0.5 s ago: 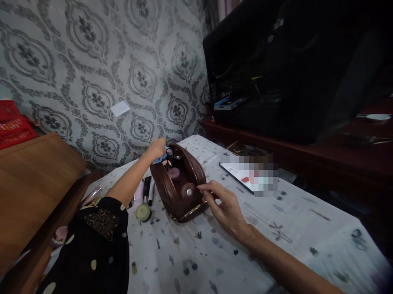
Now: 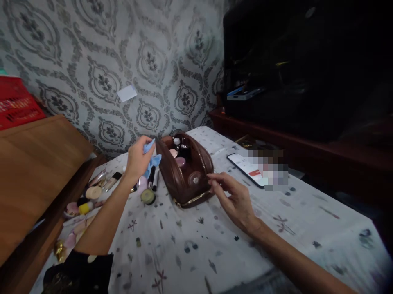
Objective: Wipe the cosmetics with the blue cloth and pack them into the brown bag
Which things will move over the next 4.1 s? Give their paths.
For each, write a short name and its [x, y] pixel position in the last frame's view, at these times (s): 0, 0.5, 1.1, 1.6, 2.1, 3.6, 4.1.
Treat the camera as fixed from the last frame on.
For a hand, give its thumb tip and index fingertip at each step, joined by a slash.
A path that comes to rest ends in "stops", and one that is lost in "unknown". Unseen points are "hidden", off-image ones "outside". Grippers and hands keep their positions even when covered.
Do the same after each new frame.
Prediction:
blue cloth: [152, 160] [137, 209] [138, 214] [137, 221] [144, 207] hidden [126, 202]
green jar with dark lid: [148, 196] [148, 196] [152, 201] [150, 206] [151, 208] [149, 194] [148, 194]
red jar with gold lid: hidden [125, 184] [125, 184] [125, 184] [125, 184] [125, 184] [129, 196]
left hand: [153, 143]/[152, 144] [139, 193]/[141, 188] [139, 195]/[143, 199] [140, 199]/[148, 199] [155, 211]/[152, 198] unknown
right hand: [214, 181]/[207, 177] [168, 216]/[157, 209] [154, 211]/[148, 192] [151, 214]/[147, 203] [153, 213]/[149, 202] [156, 203]/[148, 196] [155, 204]/[147, 198]

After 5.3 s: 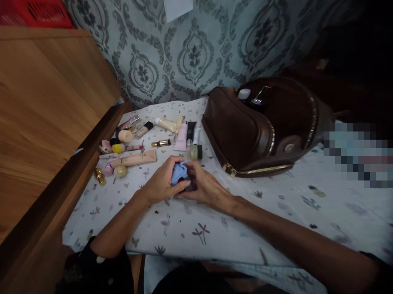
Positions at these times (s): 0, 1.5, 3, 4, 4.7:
blue cloth: [179, 172] [172, 165] [180, 168] [183, 192] [177, 175]
red jar with gold lid: [189, 180] [188, 177] [195, 177] [194, 175] [226, 175]
left hand: [188, 180]/[185, 164] [177, 163]/[176, 164] [184, 171]/[188, 161] [181, 159]/[185, 172] [175, 154]/[179, 159]
right hand: [178, 194]/[181, 169] [183, 185]/[179, 168] [189, 172]/[186, 168] [183, 183]/[188, 160] [186, 188]/[188, 161]

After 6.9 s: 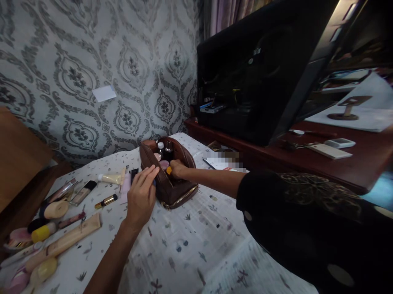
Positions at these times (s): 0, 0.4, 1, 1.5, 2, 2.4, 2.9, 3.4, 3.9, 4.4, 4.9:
blue cloth: [155, 182] [154, 184] [153, 187] [129, 207] [132, 217] [126, 218] [125, 218] [124, 221] [126, 214] [108, 214] [92, 215]
green jar with dark lid: [138, 198] [138, 198] [138, 198] [138, 198] [137, 201] [138, 204] [138, 206] [136, 204] [138, 203] [145, 193] [145, 193]
left hand: [149, 182]/[160, 168] [150, 183]/[160, 168] [150, 187]/[155, 173] [126, 209]/[133, 205] [129, 216]/[134, 214] [124, 215]/[130, 212] [125, 214]/[131, 211] [125, 214]/[131, 211] [122, 215]/[128, 209] [111, 213]/[118, 205] [77, 204]/[78, 195]

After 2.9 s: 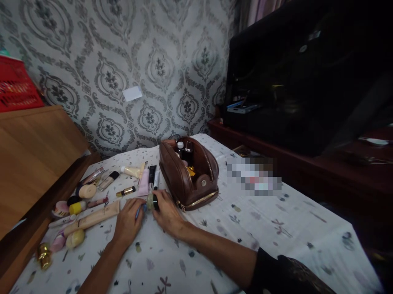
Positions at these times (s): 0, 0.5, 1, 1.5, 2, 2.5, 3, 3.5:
blue cloth: [141, 210] [140, 213] [142, 207] [127, 204] [114, 202] [105, 200] [105, 197] [106, 195]
green jar with dark lid: [153, 202] [152, 200] [153, 198] [160, 190] stops
left hand: [141, 207]/[146, 205] [141, 207]/[146, 205] [138, 206]/[144, 203] [129, 203]/[136, 197] [103, 190]/[104, 182] [100, 189]/[103, 184] [105, 182]/[100, 178] [108, 182]/[103, 178]
right hand: [156, 212]/[149, 194] [156, 208]/[151, 190] [153, 207]/[152, 191] [150, 212]/[145, 194] [151, 210]/[144, 208] [151, 211]/[145, 212] [151, 211]/[145, 214] [152, 211]/[146, 216]

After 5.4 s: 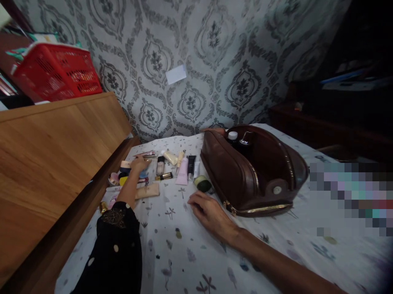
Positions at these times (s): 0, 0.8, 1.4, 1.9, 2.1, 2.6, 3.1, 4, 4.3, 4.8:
blue cloth: [142, 175] hidden hidden [146, 180] [152, 181] [164, 227] [96, 242] [177, 211] [176, 207] [171, 199]
square gold and black compact: hidden hidden hidden [155, 183] [156, 185] [172, 210] [171, 218] [180, 221] [176, 224] [178, 217]
left hand: [152, 160]/[142, 157] [160, 175]/[158, 171] [138, 188]/[141, 184] [150, 179]/[151, 175] [154, 179]/[154, 178] [171, 220]/[170, 223] [99, 235]/[97, 238] [179, 210]/[183, 205] [178, 206]/[180, 206] [175, 194]/[178, 196]
right hand: [194, 205]/[188, 208] [194, 205]/[187, 208] [194, 206]/[187, 208] [192, 205]/[187, 209] [193, 206]/[187, 208] [191, 207]/[184, 202] [188, 212]/[184, 214] [182, 223]/[181, 215] [181, 225]/[181, 215] [181, 222]/[185, 219]

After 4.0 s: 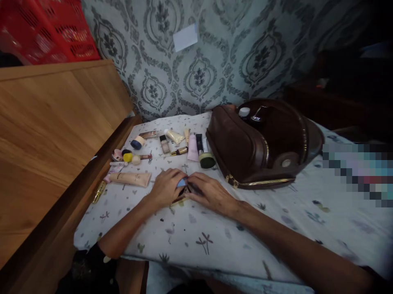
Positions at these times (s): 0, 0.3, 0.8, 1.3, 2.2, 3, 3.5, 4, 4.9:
blue cloth: [182, 183] [181, 179] [178, 170] [178, 165] [181, 167] [181, 171] [166, 166] [175, 167] [175, 161]
square gold and black compact: [184, 191] [181, 194] [184, 187] [188, 176] [194, 176] [199, 172] [191, 174] [198, 172] [192, 168]
left hand: [183, 182]/[187, 178] [183, 178]/[184, 179] [182, 166]/[184, 168] [186, 163]/[185, 163] [187, 163]/[188, 163] [192, 178]/[188, 158] [178, 166]/[177, 166] [184, 177]/[180, 170] [184, 172]/[184, 153]
right hand: [186, 193]/[186, 186] [185, 194]/[185, 186] [187, 191]/[190, 188] [188, 180]/[194, 180] [191, 181]/[190, 173] [202, 161]/[202, 164] [201, 175]/[195, 170] [203, 175]/[197, 167] [197, 171]/[201, 166]

